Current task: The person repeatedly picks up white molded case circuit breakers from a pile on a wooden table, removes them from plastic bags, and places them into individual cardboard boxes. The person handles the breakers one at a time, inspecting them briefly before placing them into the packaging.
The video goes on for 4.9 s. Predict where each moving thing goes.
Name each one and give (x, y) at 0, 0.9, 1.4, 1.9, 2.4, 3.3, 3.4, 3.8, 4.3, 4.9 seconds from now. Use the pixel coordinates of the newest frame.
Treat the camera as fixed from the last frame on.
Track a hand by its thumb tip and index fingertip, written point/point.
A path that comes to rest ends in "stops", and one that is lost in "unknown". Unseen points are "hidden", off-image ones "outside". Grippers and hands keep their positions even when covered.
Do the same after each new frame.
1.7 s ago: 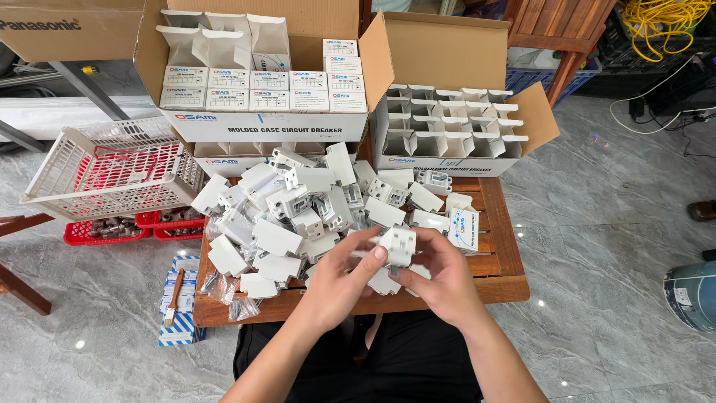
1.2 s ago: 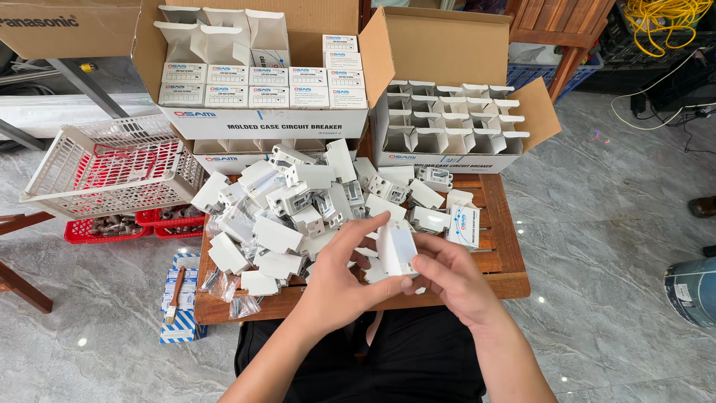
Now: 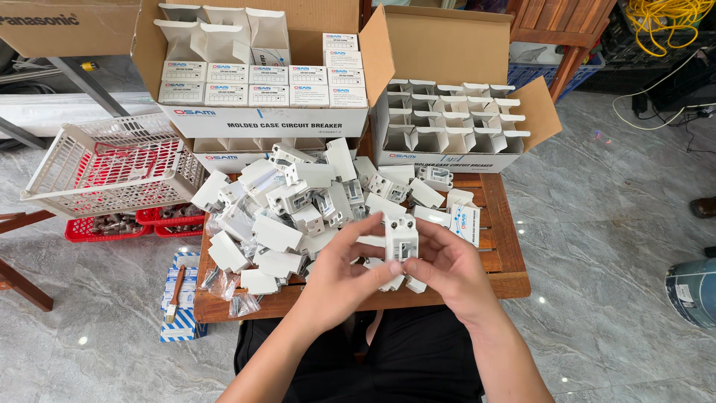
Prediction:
white circuit breaker: (402, 240) (396, 249) (393, 246) (395, 257) (388, 244) (387, 238) (391, 238) (390, 244) stops
left hand: (397, 267)/(383, 216) (405, 285)/(399, 219) (393, 264)/(391, 227) (375, 272)/(396, 227) (382, 256)/(381, 224) (392, 251)/(386, 217) (394, 257)/(392, 218) (395, 268)/(384, 225) (406, 274)/(384, 226) (380, 246)/(380, 229)
right hand: (406, 265)/(405, 222) (405, 263)/(392, 236) (389, 274)/(391, 223) (397, 274)/(392, 224) (407, 261)/(392, 223) (398, 269)/(392, 207) (390, 268)/(387, 222) (396, 260)/(400, 224) (390, 266)/(397, 229) (391, 260)/(408, 229)

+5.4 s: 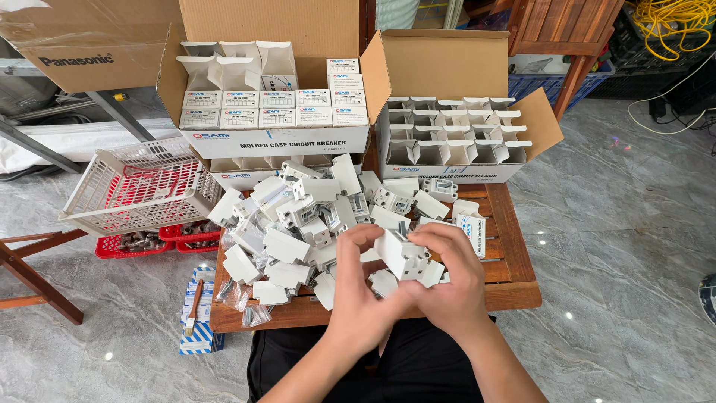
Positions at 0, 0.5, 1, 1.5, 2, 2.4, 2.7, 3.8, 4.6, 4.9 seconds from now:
white circuit breaker: (401, 254) (392, 249) (392, 266) (396, 271) (402, 264) (425, 257) (495, 224) (533, 208) hidden hidden
small white cardboard box: (469, 232) (469, 232) (469, 232) (469, 232) (469, 232) (469, 232) (471, 222) (502, 226) (497, 228) (487, 236)
left hand: (411, 289)/(384, 237) (387, 252)/(384, 241) (374, 237)/(404, 264) (377, 245)/(411, 257) (381, 246)/(414, 263) (409, 245)/(423, 234) (479, 245)/(472, 230) (500, 244)/(502, 200) (493, 255)/(479, 214) (469, 252)/(470, 225)
right hand: (415, 274)/(412, 237) (398, 262)/(413, 237) (395, 282)/(394, 248) (399, 269)/(395, 252) (396, 282)/(400, 281) (418, 277)/(432, 243) (488, 237)/(499, 220) (537, 209)/(533, 209) (503, 248)/(506, 244) (500, 249)/(498, 248)

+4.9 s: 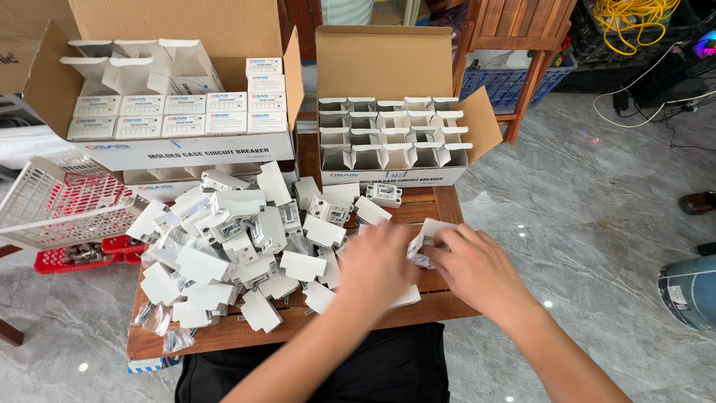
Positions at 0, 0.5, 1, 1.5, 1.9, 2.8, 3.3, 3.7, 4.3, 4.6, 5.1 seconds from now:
small clear bag of screws: hidden hidden hidden (373, 271) (361, 308) (352, 311) (356, 308) (362, 309) (363, 309) (363, 311) (367, 320)
left hand: (404, 264)/(403, 236) (296, 196)/(307, 197) (321, 168)/(313, 179) (356, 247)/(359, 266) (347, 293)/(356, 307) (354, 314)/(351, 328) (358, 308)/(357, 323) (365, 308)/(366, 324) (366, 319)/(370, 325) (366, 319)/(378, 318) (365, 322)/(368, 337)
right hand: (434, 260)/(433, 258) (460, 269)/(455, 267) (462, 294)/(459, 286) (396, 302)/(382, 290) (382, 303)/(376, 280) (361, 326)/(365, 292) (365, 316)/(384, 310) (373, 317)/(393, 315) (376, 322)/(392, 316) (376, 326)/(388, 311) (374, 324)/(382, 301)

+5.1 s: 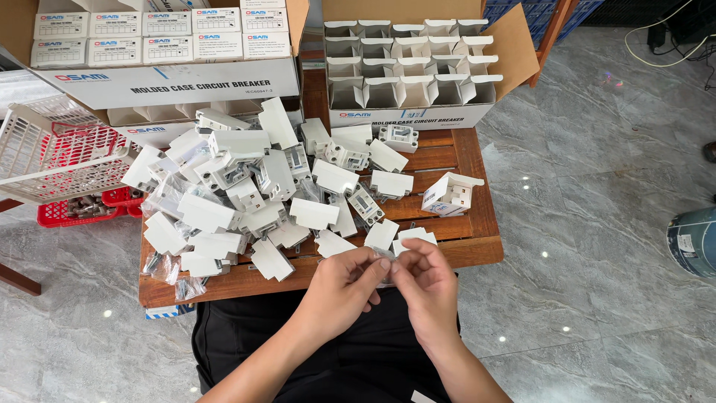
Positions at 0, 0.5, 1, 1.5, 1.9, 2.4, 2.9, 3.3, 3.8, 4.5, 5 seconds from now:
small clear bag of screws: (386, 263) (386, 267) (383, 271) (376, 268) (380, 265) (386, 256) (446, 216) (450, 185) hidden hidden hidden
left hand: (385, 265)/(388, 279) (381, 268)/(369, 289) (379, 260)/(382, 245) (378, 258)/(386, 255) (377, 255)/(384, 246) (381, 261)/(386, 254) (433, 212)/(433, 206) (439, 185)/(439, 178) (443, 184)/(446, 177) (443, 191)/(450, 176) (439, 186)/(456, 177)
right hand: (393, 267)/(401, 244) (394, 268)/(401, 246) (398, 262)/(396, 245) (385, 268)/(386, 260) (387, 268)/(386, 253) (386, 266)/(380, 257) (452, 227)/(454, 211) (465, 196)/(464, 188) (479, 185)/(465, 180) (471, 197)/(473, 182) (474, 197)/(471, 184)

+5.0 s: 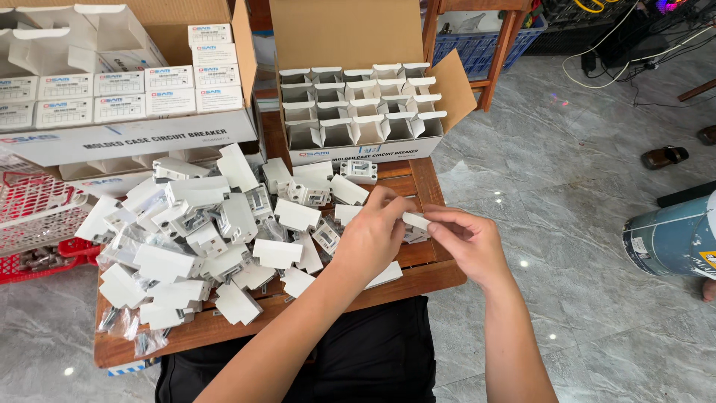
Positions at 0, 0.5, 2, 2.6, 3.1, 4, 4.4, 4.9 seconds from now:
small white cardboard box: (414, 227) (411, 225) (146, 27) (146, 30) (147, 38) (157, 48) stops
small white cardboard box: (121, 41) (121, 41) (121, 41) (121, 41) (163, 59) (269, 101) (405, 191) (402, 197)
left hand: (395, 220)/(411, 211) (396, 230)/(406, 226) (91, 36)/(92, 17) (80, 42)/(85, 26) (81, 47)/(85, 30) (162, 101)/(160, 59) (327, 309)/(331, 298) (305, 318)/(313, 315)
right hand: (429, 228)/(426, 216) (422, 232)/(417, 226) (132, 26)/outside (133, 28)/(127, 15) (142, 49)/(135, 27) (263, 135)/(281, 85) (407, 208)/(415, 193) (409, 224)/(453, 178)

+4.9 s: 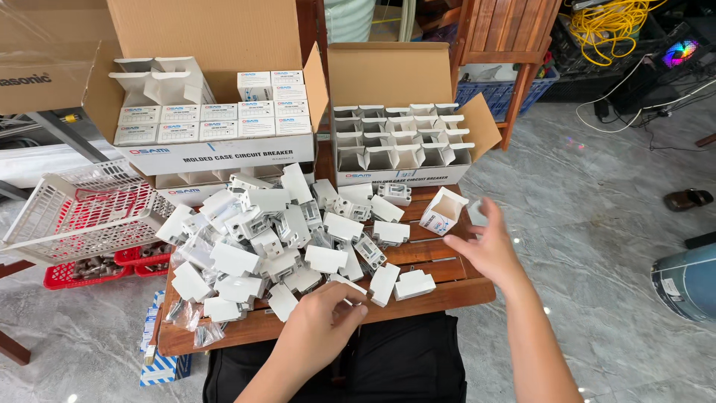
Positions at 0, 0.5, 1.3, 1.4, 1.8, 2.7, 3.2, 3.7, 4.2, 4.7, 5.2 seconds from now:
white circuit breaker: (392, 233) (392, 233) (376, 252) (371, 253) (358, 266) (372, 266) (366, 260) (371, 267) (369, 261) (354, 273) (366, 280)
left hand: (360, 309)/(366, 308) (364, 318)/(368, 315) (367, 261)/(373, 246) (361, 257)/(366, 244) (363, 274)/(356, 252) (350, 278)/(361, 245) (350, 266)/(348, 231) (360, 270)/(361, 250) (366, 294)/(348, 228) (337, 270)/(363, 240) (344, 244)/(374, 255)
right hand: (447, 237)/(486, 199) (402, 249)/(403, 229) (372, 272)/(372, 256) (372, 272)/(369, 249) (355, 291)/(357, 247) (393, 267)/(367, 245) (369, 293)/(369, 227) (364, 295)/(363, 251) (372, 287)/(370, 240) (361, 290)/(361, 253) (356, 280)/(357, 261)

